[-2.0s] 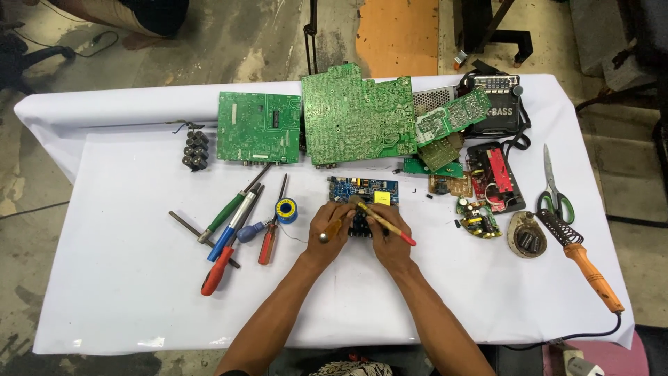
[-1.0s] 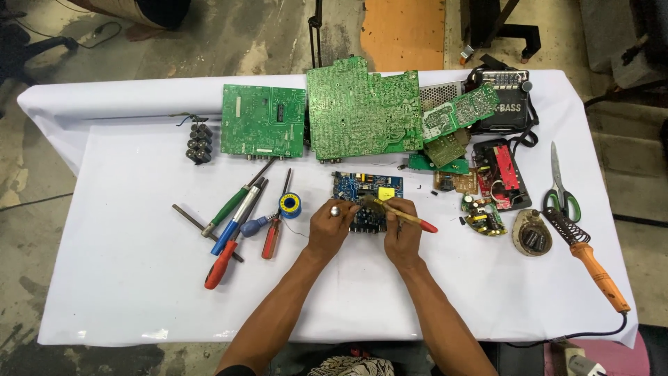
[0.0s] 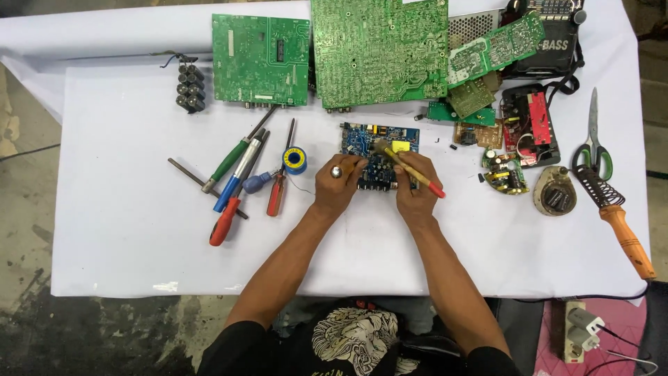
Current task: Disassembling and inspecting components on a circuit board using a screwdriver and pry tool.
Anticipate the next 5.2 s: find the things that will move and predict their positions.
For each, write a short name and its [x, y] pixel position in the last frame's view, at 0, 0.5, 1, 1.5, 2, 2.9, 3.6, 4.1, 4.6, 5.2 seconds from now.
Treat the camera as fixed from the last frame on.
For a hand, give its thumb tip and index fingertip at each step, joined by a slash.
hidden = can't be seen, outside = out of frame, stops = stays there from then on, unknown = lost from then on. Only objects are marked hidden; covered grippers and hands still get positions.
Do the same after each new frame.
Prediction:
left hand: [366, 160]/[361, 162] [362, 156]/[358, 158] [363, 157]/[360, 159] [358, 153]/[357, 156] [354, 150]/[352, 154] [364, 159]/[365, 159] [368, 162]/[368, 164] [370, 161]/[368, 164] [369, 162]/[367, 166] [364, 158]/[361, 162]
right hand: [398, 164]/[401, 155] [392, 164]/[392, 159] [389, 167]/[388, 161] [388, 152]/[388, 144] [380, 150]/[375, 143] [401, 175]/[403, 169] [420, 170]/[421, 165] [414, 170]/[415, 166] [399, 173]/[401, 167] [388, 178]/[389, 173]

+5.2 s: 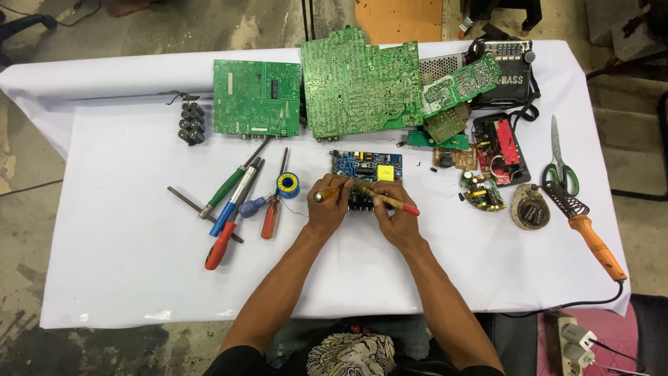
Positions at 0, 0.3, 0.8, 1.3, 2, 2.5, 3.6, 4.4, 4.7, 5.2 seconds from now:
right hand: [374, 197]/[374, 192] [369, 202]/[370, 196] [373, 194]/[374, 187] [373, 187]/[372, 180] [388, 191]/[387, 185] [392, 192]/[394, 187] [376, 204]/[373, 199] [364, 187]/[363, 180] [369, 172]/[370, 168] [356, 180]/[360, 178]

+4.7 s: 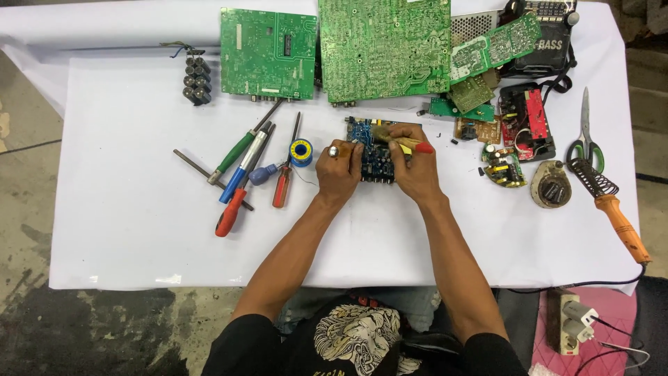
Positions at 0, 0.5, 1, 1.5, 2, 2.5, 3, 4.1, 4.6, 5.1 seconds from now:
left hand: [362, 145]/[358, 150] [361, 142]/[358, 148] [357, 132]/[355, 139] [361, 131]/[353, 142] [364, 134]/[357, 144] [366, 133]/[360, 142] [366, 133]/[363, 141] stops
right hand: [391, 141]/[393, 136] [376, 149]/[380, 147] [387, 145]/[394, 138] [383, 145]/[391, 140] [383, 144]/[388, 139] [387, 146]/[393, 141] [391, 146]/[396, 142] [395, 142]/[402, 140] [402, 138]/[406, 137] [397, 137]/[401, 133]

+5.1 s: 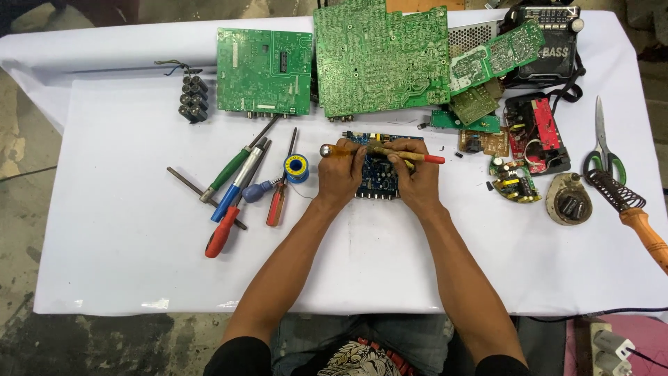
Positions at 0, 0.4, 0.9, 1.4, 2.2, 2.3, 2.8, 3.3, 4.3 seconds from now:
left hand: [364, 148]/[361, 155] [364, 148]/[360, 155] [365, 152]/[359, 161] [367, 152]/[361, 160] [376, 162]/[366, 173] [375, 161]/[365, 172] [375, 160]/[369, 165] stops
right hand: [392, 151]/[396, 147] [403, 150]/[406, 146] [392, 158]/[397, 157] [397, 161]/[399, 159] [411, 157]/[410, 159] [402, 159]/[402, 160] [408, 158]/[409, 159] [397, 158]/[400, 155] [402, 153]/[403, 151]

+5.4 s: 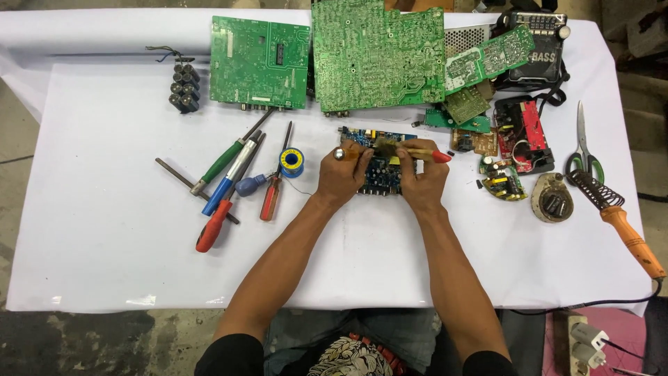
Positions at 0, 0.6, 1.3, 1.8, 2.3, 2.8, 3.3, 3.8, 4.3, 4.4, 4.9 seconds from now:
left hand: [370, 150]/[365, 159] [362, 142]/[359, 150] [357, 139]/[355, 147] [350, 134]/[348, 142] [347, 134]/[343, 140] [348, 134]/[346, 141] [353, 139]/[348, 144] [354, 138]/[350, 148] [355, 138]/[351, 148] [357, 140]/[354, 148] [360, 141]/[357, 149]
right hand: [400, 148]/[404, 146] [397, 146]/[398, 141] [386, 148]/[393, 142] [381, 149]/[383, 144] [374, 154]/[379, 146] [377, 150]/[380, 145] [383, 150]/[387, 144] [382, 151]/[388, 145] [388, 146]/[393, 142] stops

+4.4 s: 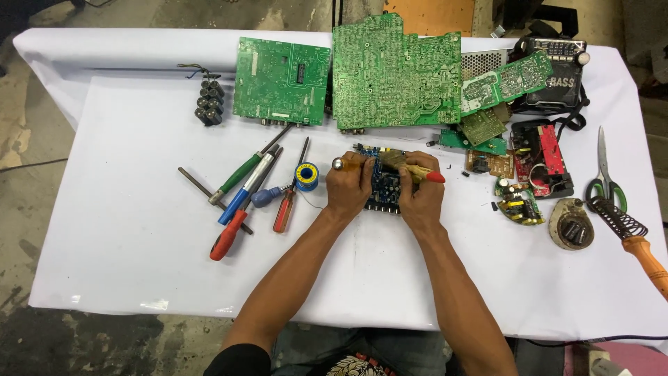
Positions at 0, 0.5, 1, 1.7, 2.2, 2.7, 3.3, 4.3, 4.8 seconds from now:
right hand: [404, 165]/[409, 161] [402, 167]/[407, 162] [407, 166]/[410, 163] [404, 170]/[407, 169] [419, 166]/[419, 164] [409, 166]/[411, 166] stops

